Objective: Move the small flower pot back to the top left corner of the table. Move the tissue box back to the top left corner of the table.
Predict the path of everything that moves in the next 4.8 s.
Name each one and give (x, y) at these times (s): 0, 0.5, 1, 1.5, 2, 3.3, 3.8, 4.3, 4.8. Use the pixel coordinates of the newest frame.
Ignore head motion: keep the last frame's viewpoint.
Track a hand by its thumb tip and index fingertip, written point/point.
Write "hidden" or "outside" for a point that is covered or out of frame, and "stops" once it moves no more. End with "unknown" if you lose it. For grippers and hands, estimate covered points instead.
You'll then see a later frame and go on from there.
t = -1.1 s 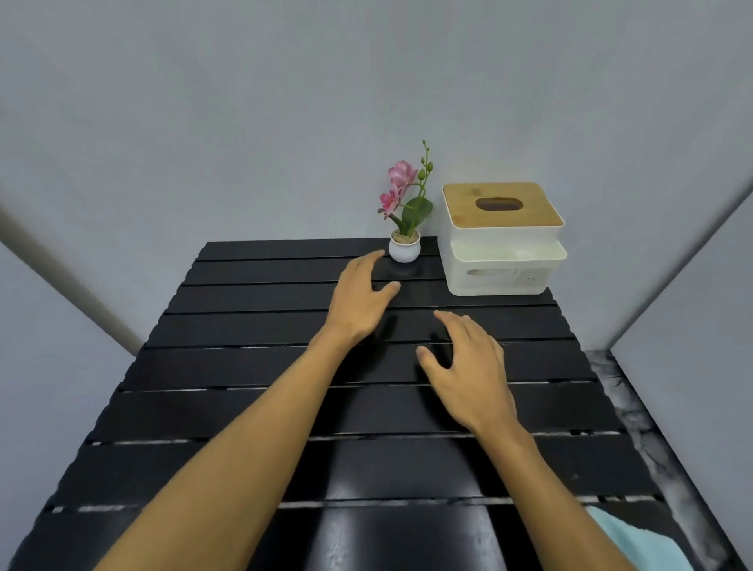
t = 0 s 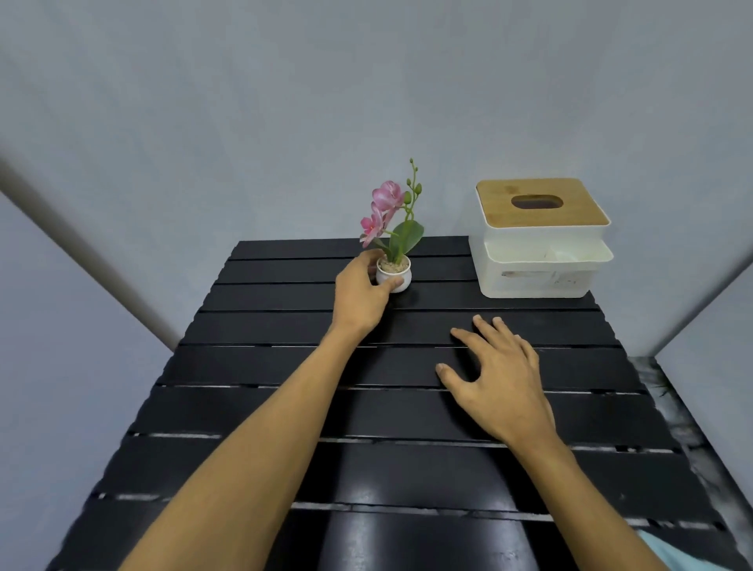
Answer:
pink orchid in small white pot: (394, 257) (335, 297) (317, 300) stops
white tissue box with wooden lid: (540, 239) (540, 239) (540, 239) (540, 239) (540, 239) (483, 254) (428, 276) (421, 278) (421, 278)
left hand: (400, 278)/(386, 254) (344, 322)/(333, 298) (327, 327)/(318, 303) (331, 328)/(314, 297) (441, 327)/(418, 277) (456, 281)/(436, 238) (395, 306)/(376, 257) (388, 307)/(367, 258) (388, 309)/(363, 253)
right hand: (440, 362)/(452, 325) (440, 363)/(452, 328) (440, 363)/(452, 329) (440, 363)/(453, 329) (547, 313)/(569, 281) (513, 281)/(538, 235) (460, 308)/(481, 258) (456, 309)/(474, 260) (454, 310)/(478, 252)

